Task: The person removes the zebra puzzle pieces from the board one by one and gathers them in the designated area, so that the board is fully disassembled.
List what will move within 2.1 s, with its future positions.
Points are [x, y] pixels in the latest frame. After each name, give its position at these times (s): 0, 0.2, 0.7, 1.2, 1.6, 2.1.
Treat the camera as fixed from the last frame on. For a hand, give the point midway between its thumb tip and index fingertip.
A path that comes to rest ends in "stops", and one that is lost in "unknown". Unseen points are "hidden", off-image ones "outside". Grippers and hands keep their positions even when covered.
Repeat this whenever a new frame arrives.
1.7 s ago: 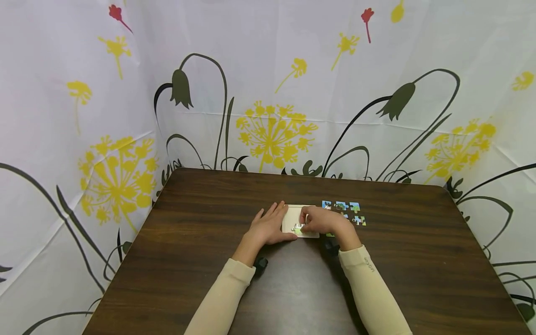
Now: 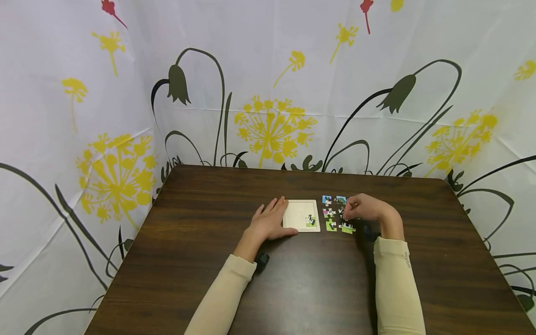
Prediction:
green zebra corner puzzle piece: [311, 221] [311, 221] [311, 222] [311, 222] [312, 220] [358, 217]
right hand: [333, 217] [318, 216] [302, 220] [303, 223] [307, 217] [350, 215]

